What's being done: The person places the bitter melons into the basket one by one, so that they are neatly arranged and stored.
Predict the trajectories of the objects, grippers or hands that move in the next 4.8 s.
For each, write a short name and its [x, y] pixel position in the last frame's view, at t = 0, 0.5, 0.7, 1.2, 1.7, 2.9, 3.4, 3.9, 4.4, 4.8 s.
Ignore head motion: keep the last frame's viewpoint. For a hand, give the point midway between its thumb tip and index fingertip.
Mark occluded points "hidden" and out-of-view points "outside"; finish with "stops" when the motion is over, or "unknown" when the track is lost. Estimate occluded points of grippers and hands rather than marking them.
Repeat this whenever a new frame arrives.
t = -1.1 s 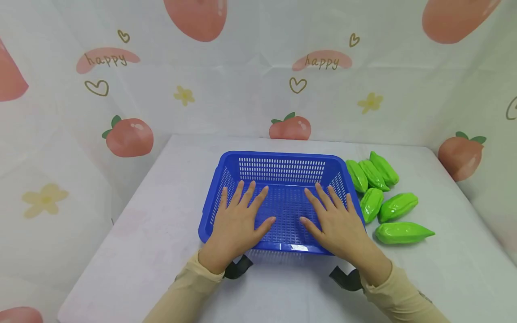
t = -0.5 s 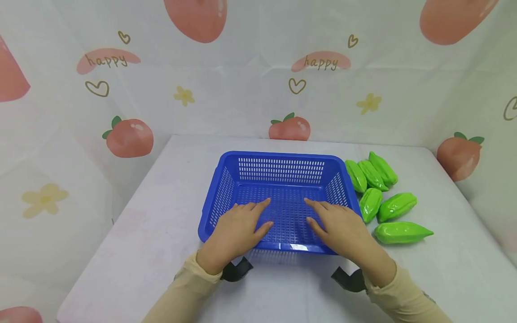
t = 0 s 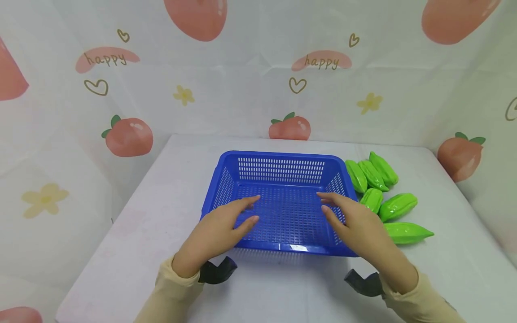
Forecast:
left hand: [256, 210] [225, 191] [209, 184] [192, 178] [186, 180] [206, 187] stops
right hand: [318, 202] [349, 191] [365, 187] [387, 188] [397, 198] [399, 216] [398, 220] [397, 226] [397, 230] [397, 232]

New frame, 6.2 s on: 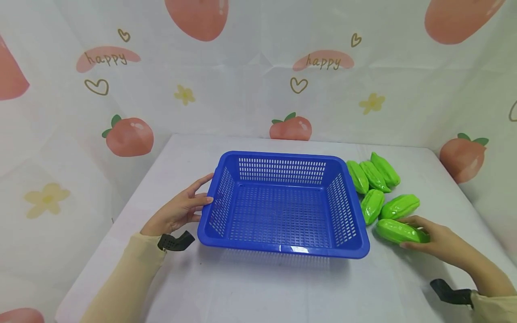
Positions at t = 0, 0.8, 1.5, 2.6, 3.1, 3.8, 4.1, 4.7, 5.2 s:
green bitter melon: [402, 232] [391, 193] [347, 181] [285, 174] [260, 191] [244, 197] [240, 196] stops
right hand: [401, 237] [393, 196] [343, 180] [281, 161] [256, 178] [243, 185] [240, 185] stops

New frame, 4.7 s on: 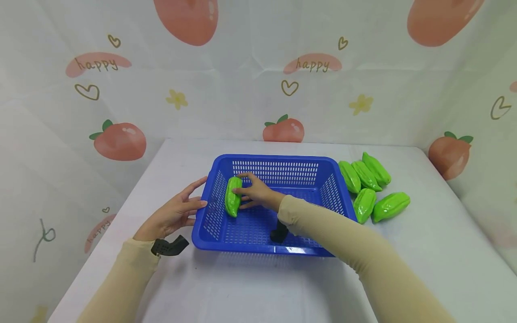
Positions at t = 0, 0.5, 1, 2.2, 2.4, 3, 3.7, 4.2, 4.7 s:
right hand: [232, 184] [232, 187] [231, 187] [231, 186] [232, 186] [242, 182] [292, 153] [347, 145] [402, 161]

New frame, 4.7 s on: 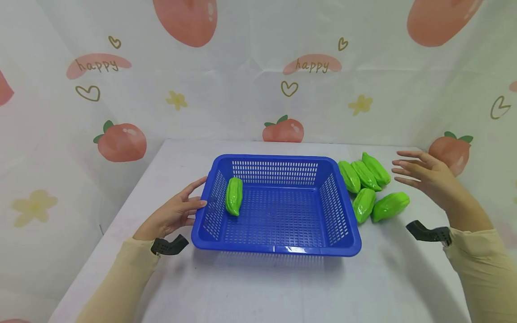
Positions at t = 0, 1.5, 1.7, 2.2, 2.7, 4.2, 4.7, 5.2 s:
green bitter melon: [390, 206] [390, 206] [390, 206] [389, 207] [389, 207] [374, 160] [332, 148] [294, 161]
right hand: [402, 160] [405, 198] [405, 198] [399, 195] [398, 196] [381, 146] [337, 132] [294, 146]

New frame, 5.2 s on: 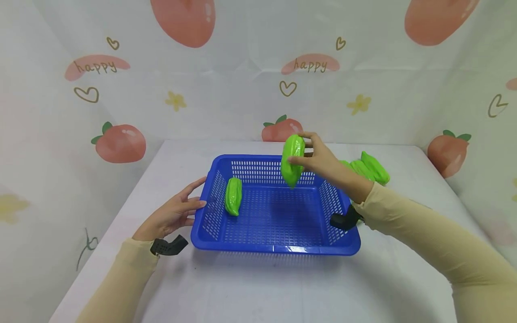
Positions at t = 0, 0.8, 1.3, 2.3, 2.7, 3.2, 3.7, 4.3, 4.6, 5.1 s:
green bitter melon: [292, 161] [265, 193] [255, 197] [250, 198] stops
right hand: [293, 146] [259, 181] [250, 186] [245, 187] [244, 188] [244, 188] [244, 187] [244, 187] [245, 186] [257, 172]

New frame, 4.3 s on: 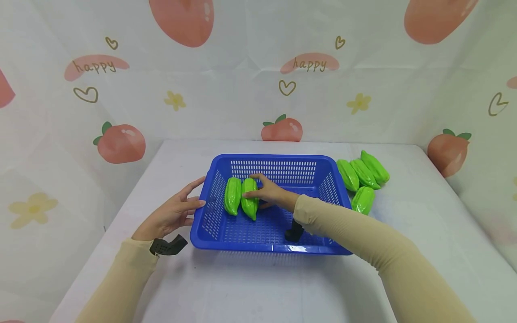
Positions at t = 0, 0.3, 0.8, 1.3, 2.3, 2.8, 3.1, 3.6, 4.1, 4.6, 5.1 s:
right hand: [244, 187] [244, 186] [256, 172] [290, 143] [378, 150] [380, 183] [378, 193] [373, 196] [370, 197] stops

